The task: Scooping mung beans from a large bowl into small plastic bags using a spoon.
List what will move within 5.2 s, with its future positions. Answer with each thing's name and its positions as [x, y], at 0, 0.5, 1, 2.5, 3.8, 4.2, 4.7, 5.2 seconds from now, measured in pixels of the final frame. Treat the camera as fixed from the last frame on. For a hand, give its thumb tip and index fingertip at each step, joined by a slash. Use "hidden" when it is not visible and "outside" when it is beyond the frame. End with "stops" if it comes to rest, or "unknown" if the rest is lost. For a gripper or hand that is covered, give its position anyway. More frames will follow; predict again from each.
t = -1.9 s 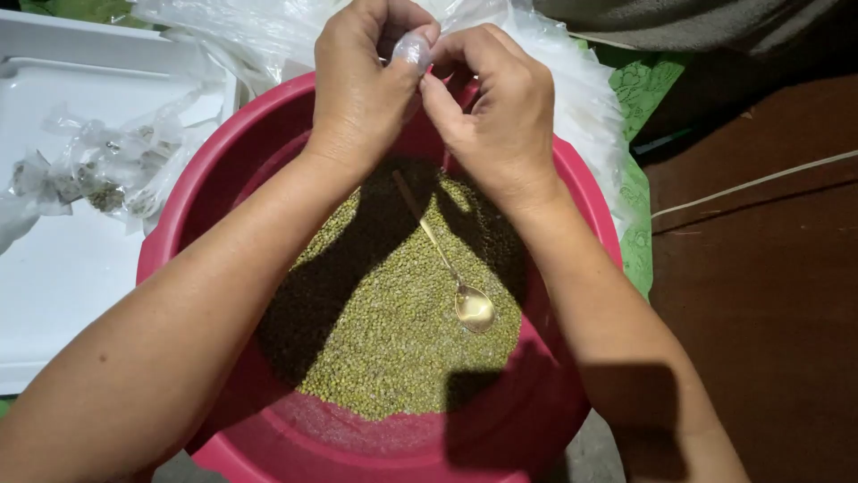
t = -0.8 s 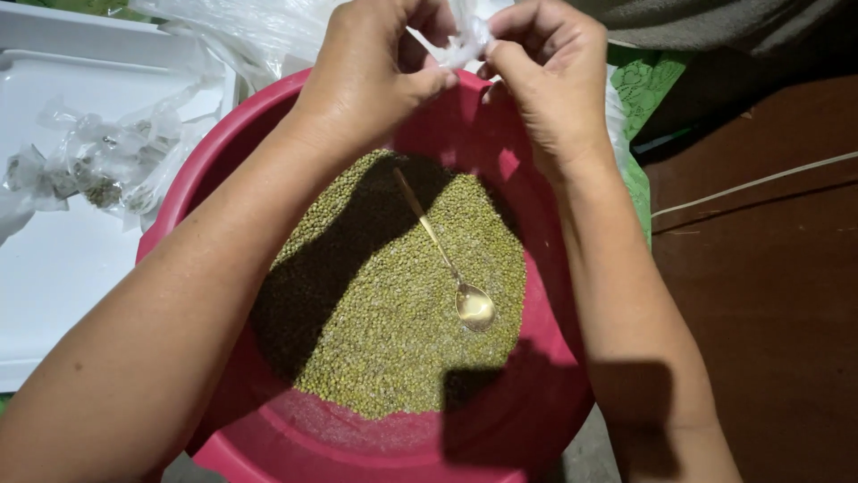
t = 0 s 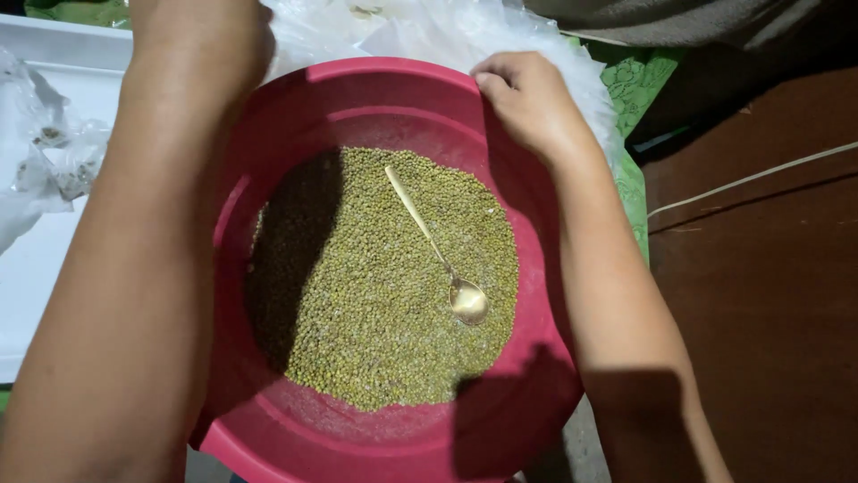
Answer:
gold long-handled spoon: [440, 258] [440, 258] [440, 258] [447, 147] [525, 46] [481, 141] [444, 173] [512, 20]
small clear plastic bag: hidden hidden hidden [347, 176] [362, 145] [359, 128] [352, 132] [351, 133]
left hand: [253, 24]/[234, 16] [243, 32]/[231, 19] [347, 22]/outside [378, 187]/[376, 174] [399, 136]/[423, 112] [384, 110]/[417, 83] [374, 125]/[402, 105] [381, 122]/[417, 97]
right hand: [482, 70]/[480, 87] [470, 50]/[452, 60] [504, 7]/[482, 3] [448, 55]/[443, 82] outside outside/[538, 18] [452, 66]/[453, 78] outside

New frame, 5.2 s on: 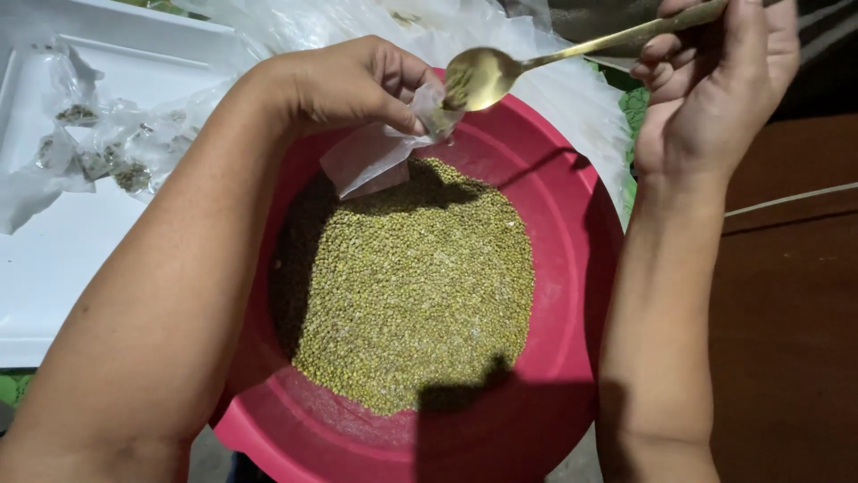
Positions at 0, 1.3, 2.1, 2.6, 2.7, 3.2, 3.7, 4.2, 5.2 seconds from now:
gold long-handled spoon: [563, 54] [460, 262] stops
small clear plastic bag: [386, 145] [488, 145] [560, 75] [530, 72] [521, 81] [488, 66] [457, 84] [444, 110] [452, 96]
left hand: [418, 136]/[455, 116] [483, 155]/[511, 134] [511, 107]/[489, 139] [487, 95]/[458, 129] [486, 90]/[451, 125] [462, 44]/[422, 85] [488, 48]/[487, 44] [471, 111]/[449, 103] [464, 69]/[467, 75]
right hand: outside [524, 112]/[539, 101] [676, 13]/[695, 34] [697, 23]/outside [581, 79]/[609, 2] [542, 68]/[545, 99] [451, 142]/[450, 138] [466, 107]/[465, 98] [480, 85]/[479, 88]

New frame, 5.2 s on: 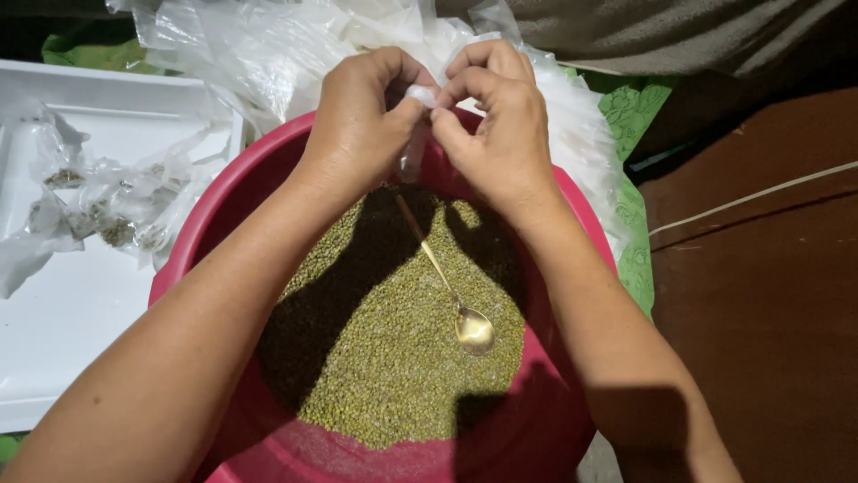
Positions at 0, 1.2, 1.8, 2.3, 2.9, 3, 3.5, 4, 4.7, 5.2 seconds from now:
gold long-handled spoon: [444, 280] [444, 280] [444, 280] [444, 280] [444, 280] [444, 280] [451, 283] [450, 274] [442, 220] [545, 113]
small clear plastic bag: hidden hidden hidden [375, 48] [418, 115] [420, 121] [382, 168] [378, 165] [411, 145] [399, 185]
left hand: [426, 93]/[430, 99] [228, 81]/[167, 25] [310, 34]/[256, 19] [351, 10]/[339, 17] [424, 72]/[423, 80] [439, 95]/[431, 90] [417, 159]/[413, 120] [413, 155]/[387, 129] [401, 172]/[410, 140] [396, 190]/[419, 162]
right hand: [444, 107]/[443, 111] [530, 45]/[527, 50] [542, 56]/[537, 57] [466, 97]/[475, 65] [405, 171]/[409, 183] [404, 176]/[401, 167] [405, 221]/[390, 197] [407, 220]/[393, 165] [445, 138]/[440, 154] [656, 16]/[641, 31]

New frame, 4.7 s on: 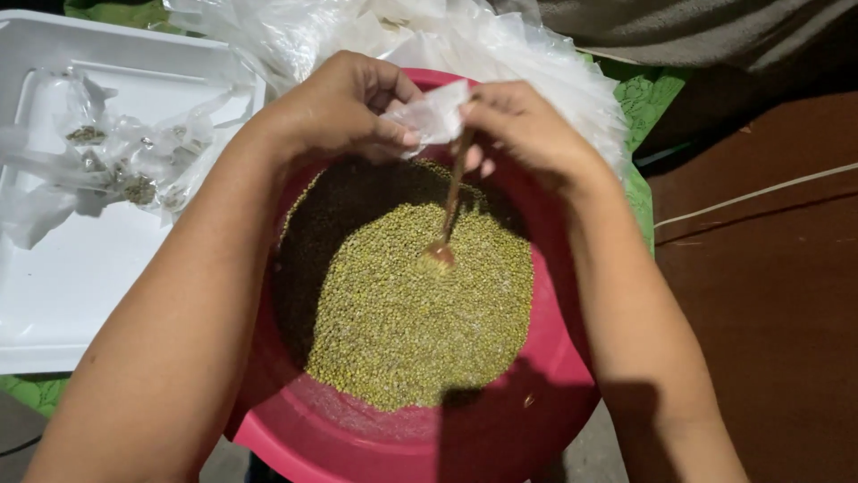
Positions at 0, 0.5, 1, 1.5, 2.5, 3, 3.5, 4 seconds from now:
gold long-handled spoon: [453, 195] [560, 93] [544, 72] [466, 167] [568, 45] [455, 252] stops
small clear plastic bag: [426, 121] [412, 160] [414, 160] [408, 145] [407, 148] [412, 150] [454, 129] [443, 119]
left hand: [415, 147]/[425, 116] [409, 165]/[432, 138] [436, 158]/[447, 124] [414, 120]/[446, 74] [415, 119]/[449, 87] [425, 118]/[454, 81] [445, 139]/[464, 95] [483, 118]/[479, 139]
right hand: [460, 114]/[454, 131] [675, 0]/[659, 15] outside [484, 82]/[478, 104] [788, 1]/[716, 14] [457, 127]/[451, 98] [495, 73]/[510, 69] [489, 56]/[500, 47]

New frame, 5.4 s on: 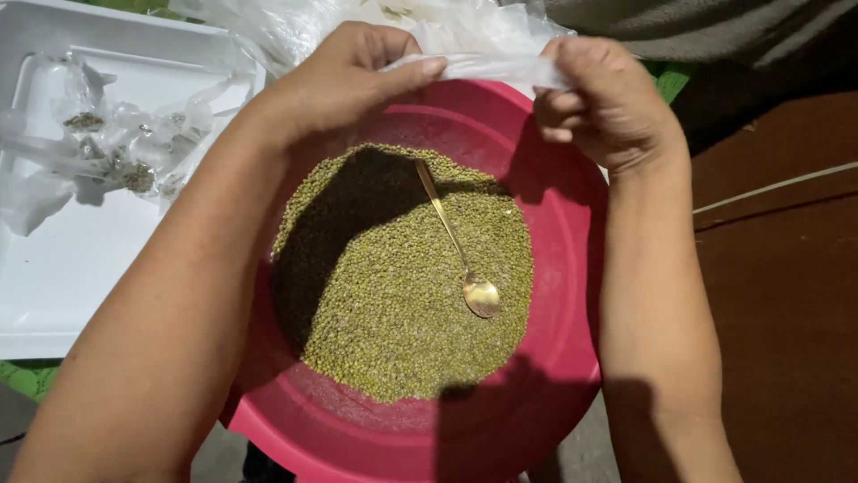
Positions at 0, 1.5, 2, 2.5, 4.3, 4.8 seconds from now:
small clear plastic bag: [476, 67] [421, 82] [422, 91] [444, 89] hidden hidden
left hand: [445, 71]/[432, 91] [413, 84]/[424, 62] [433, 67]/[429, 66] [461, 56]/[453, 82] unknown
right hand: [562, 50]/[554, 87] [420, 108]/[437, 92] [436, 93]/[440, 79] [472, 71]/[466, 66] [492, 103]/[504, 122] [524, 55]/[530, 39]

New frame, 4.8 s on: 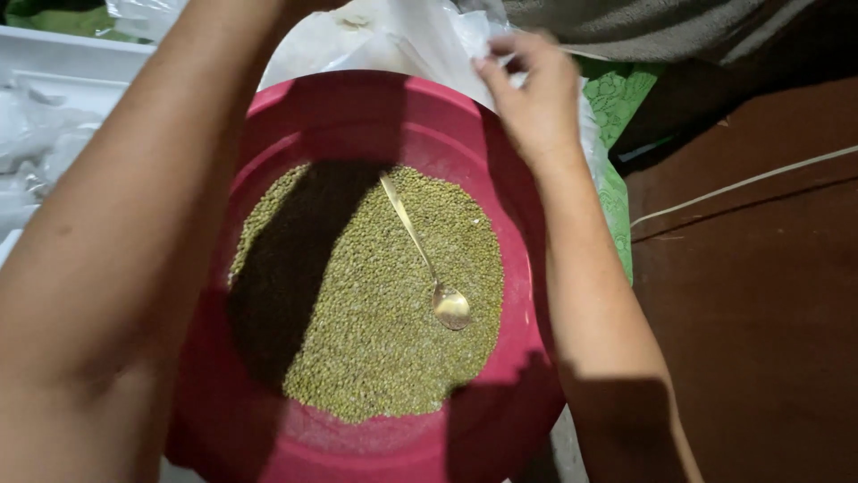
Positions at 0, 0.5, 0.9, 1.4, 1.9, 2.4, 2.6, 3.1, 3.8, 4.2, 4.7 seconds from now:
gold long-handled spoon: [424, 256] [424, 256] [424, 256] [432, 229] [440, 218] [559, 57] [558, 58] [506, 41] [432, 186] [538, 30] outside
small clear plastic bag: hidden [464, 19] [378, 87] [356, 145] [342, 163] [358, 187] [355, 187] [368, 176] [334, 159] [349, 166] [350, 161]
right hand: [477, 62]/[482, 46] [466, 39]/[472, 60] [396, 167]/[386, 155] [407, 158]/[392, 166] [423, 123]/[427, 134] outside outside outside [444, 89]/[442, 104] outside outside

